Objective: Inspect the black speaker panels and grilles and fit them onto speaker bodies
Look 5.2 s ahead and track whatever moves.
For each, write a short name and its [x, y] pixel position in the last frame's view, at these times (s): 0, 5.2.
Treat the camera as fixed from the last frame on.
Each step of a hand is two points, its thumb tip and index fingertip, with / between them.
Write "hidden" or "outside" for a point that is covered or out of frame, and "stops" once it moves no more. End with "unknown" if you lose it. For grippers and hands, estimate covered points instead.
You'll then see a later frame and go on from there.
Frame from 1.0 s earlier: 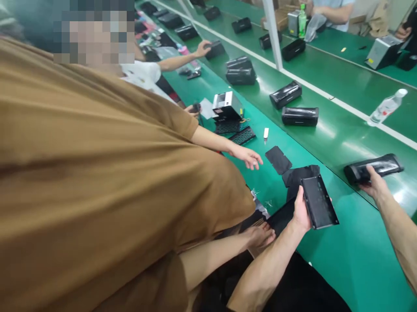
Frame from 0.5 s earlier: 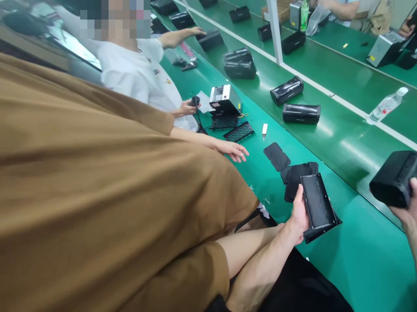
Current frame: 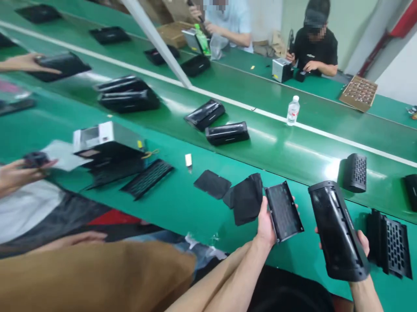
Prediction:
black speaker grille panel: [284, 211] outside
left hand: [267, 194]/[293, 197] outside

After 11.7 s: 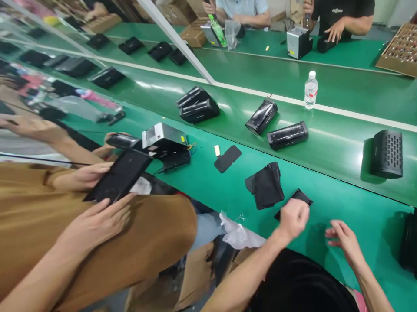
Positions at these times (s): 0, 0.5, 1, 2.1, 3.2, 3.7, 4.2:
black speaker grille panel: [296, 205] [307, 217] [317, 242] [323, 216] [286, 201] [296, 194] [293, 201]
black speaker body: [288, 135] [288, 135] [288, 135] [288, 135] hidden [326, 141] [335, 143]
left hand: [311, 215]/[312, 220] [302, 197]/[300, 204] [314, 206]/[311, 216] [310, 196]/[329, 204] [270, 188]/[296, 188] [280, 182]/[303, 186] [274, 189]/[305, 185]
right hand: [332, 223]/[331, 227] [318, 195]/[316, 196] [333, 210]/[330, 209] [328, 224]/[331, 213] unknown

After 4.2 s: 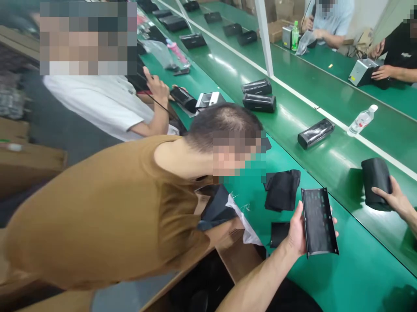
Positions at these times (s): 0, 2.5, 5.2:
black speaker grille panel: [319, 222] [366, 254] hidden
black speaker body: [377, 184] [380, 299] hidden
left hand: [299, 200]/[331, 210] [313, 220]/[335, 212] [285, 220]/[285, 220]
right hand: [374, 190]/[389, 179] outside/[402, 242] outside

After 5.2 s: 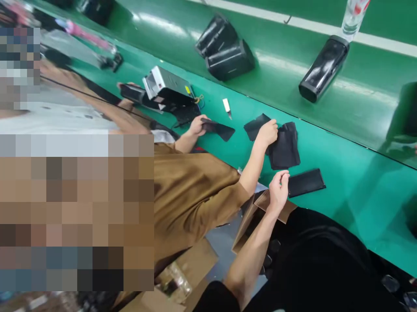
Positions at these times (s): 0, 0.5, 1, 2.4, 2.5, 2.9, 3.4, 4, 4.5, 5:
black speaker grille panel: [306, 183] [302, 188] [317, 194] [327, 190] [326, 189] [328, 186] [329, 186] [330, 197] [313, 198] [328, 192]
black mesh liner sheet: hidden [304, 186] [321, 191] [327, 187] [326, 187] [328, 185] [329, 185] [330, 195] [353, 172] [329, 187]
left hand: [289, 175]/[290, 174] [288, 182]/[289, 181] [305, 181]/[310, 168] [301, 175]/[307, 161] [300, 175]/[307, 162] [302, 177]/[308, 166] [302, 176]/[308, 167] [307, 162]/[317, 180] [312, 177]/[324, 191] unknown
right hand: outside [315, 176]/[316, 176] unknown

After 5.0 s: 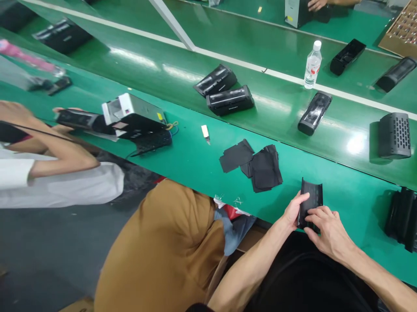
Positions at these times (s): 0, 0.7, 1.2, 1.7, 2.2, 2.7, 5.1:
black speaker grille panel: [311, 204] [316, 201] [318, 203] [319, 204] [324, 204] [320, 199] hidden
black mesh liner sheet: [311, 199] [316, 201] [318, 203] [319, 204] [324, 204] [320, 199] hidden
black speaker body: [315, 113] [315, 113] [315, 113] [315, 113] [315, 113] [315, 113] [368, 107]
right hand: [309, 227]/[305, 226] [336, 193]/[338, 195] [341, 197]/[341, 196] [343, 197]/[343, 197] [349, 196]/[348, 190] [347, 193]/[347, 192] [373, 117]/[367, 119]

